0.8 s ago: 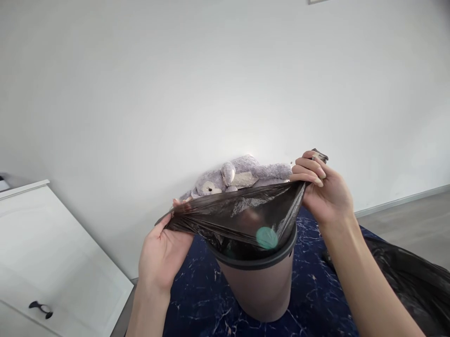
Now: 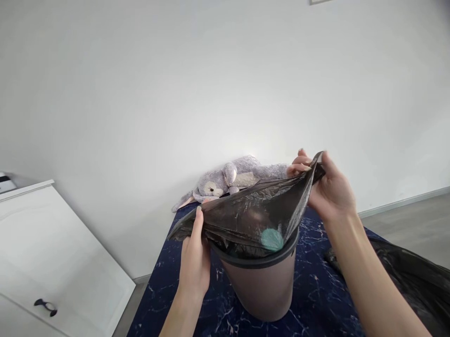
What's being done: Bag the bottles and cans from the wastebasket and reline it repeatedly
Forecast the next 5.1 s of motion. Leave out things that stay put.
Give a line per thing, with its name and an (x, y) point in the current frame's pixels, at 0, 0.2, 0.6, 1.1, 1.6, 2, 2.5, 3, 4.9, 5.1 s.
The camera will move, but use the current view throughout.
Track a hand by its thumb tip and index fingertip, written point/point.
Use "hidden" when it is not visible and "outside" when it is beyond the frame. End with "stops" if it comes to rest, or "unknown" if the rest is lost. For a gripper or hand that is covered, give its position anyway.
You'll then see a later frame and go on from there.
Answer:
black trash bag filled with cans and bottles: (253, 219) (254, 216) (251, 218) (242, 224) (249, 238) (248, 239) (248, 241) (244, 246) (242, 252) (234, 255)
left hand: (199, 210)/(208, 203) (197, 209)/(207, 199) (192, 209)/(204, 200) (168, 218)/(188, 212) (220, 238)/(237, 257) (230, 238)/(241, 246) (237, 245)/(246, 226) (196, 223)/(214, 246) (222, 238)/(229, 232) (231, 250)/(245, 249)
right hand: (324, 148)/(306, 153) (354, 173)/(290, 160) (288, 170)/(264, 171) (281, 162)/(291, 170) (247, 185)/(245, 207) (238, 191)/(232, 205) (243, 191)/(236, 209) (239, 195)/(228, 212) (226, 213)/(237, 236) (222, 219)/(236, 245)

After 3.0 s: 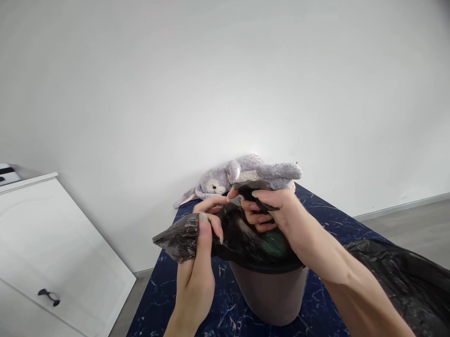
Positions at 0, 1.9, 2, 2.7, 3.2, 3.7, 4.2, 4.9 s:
black trash bag filled with cans and bottles: (253, 239) (251, 245) (243, 248) (238, 267) (244, 239) (259, 242) (261, 245) (253, 245)
left hand: (205, 215)/(222, 239) (231, 231)/(237, 225) (240, 243)/(254, 242) (228, 248)/(245, 246) (241, 254)/(208, 191) (240, 234)/(241, 256) (223, 229)/(234, 248) (228, 215)/(230, 245)
right hand: (249, 188)/(237, 204) (234, 207)/(245, 230) (229, 213)/(244, 238) (233, 265)/(237, 279) (234, 206)/(238, 230) unknown

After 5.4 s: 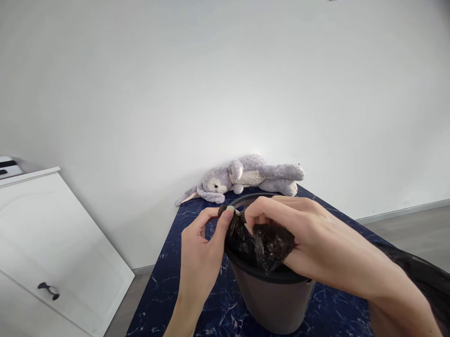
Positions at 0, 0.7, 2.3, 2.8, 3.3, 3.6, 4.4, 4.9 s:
black trash bag filled with cans and bottles: (259, 243) (268, 234) hidden hidden (355, 182) (317, 183) (312, 195) (338, 214)
left hand: (233, 207)/(235, 219) (224, 202)/(223, 217) (225, 203)/(227, 196) (231, 217)/(233, 203) (230, 213)/(234, 202) stops
right hand: (288, 238)/(257, 232) (305, 224)/(283, 206) unknown

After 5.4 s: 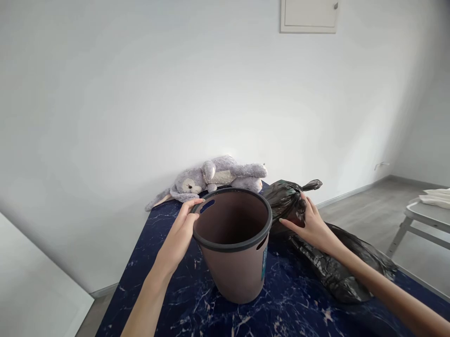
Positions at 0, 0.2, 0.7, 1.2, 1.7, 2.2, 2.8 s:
empty black trash bag: (341, 264) (341, 264) (341, 264) (339, 257) (344, 272) (343, 287) (342, 309)
left hand: (196, 208)/(205, 200) (196, 208)/(204, 200) (199, 207)/(206, 200) (200, 204)/(205, 198) (225, 223)/(227, 205) outside (274, 312)/(282, 328)
right hand: (281, 218)/(300, 192) (279, 218)/(292, 192) (292, 214)/(303, 193) (317, 262)/(311, 240) (319, 283)/(308, 255) unknown

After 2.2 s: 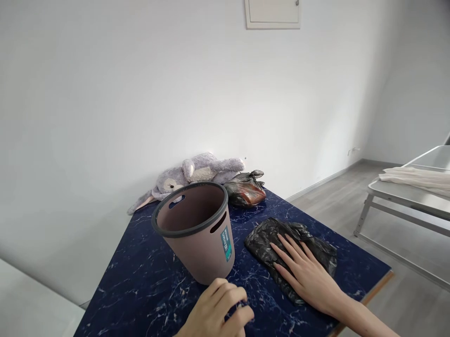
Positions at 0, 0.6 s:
empty black trash bag: (288, 261) (283, 280)
left hand: (233, 310)/(251, 318) (234, 291)/(242, 304)

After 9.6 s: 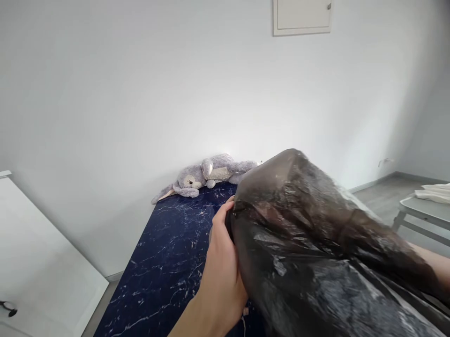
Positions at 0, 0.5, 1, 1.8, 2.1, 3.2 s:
empty black trash bag: hidden hidden (250, 256) (227, 243) (214, 235) (201, 236)
mauve wastebasket with dark rim: hidden (228, 242) (198, 213) (221, 251) (233, 269) (233, 269)
left hand: (254, 237)/(232, 201) (245, 261)/(237, 218) (191, 222)/(183, 202) (229, 214)/(253, 202) (197, 216)/(204, 225) (151, 252)/(160, 255)

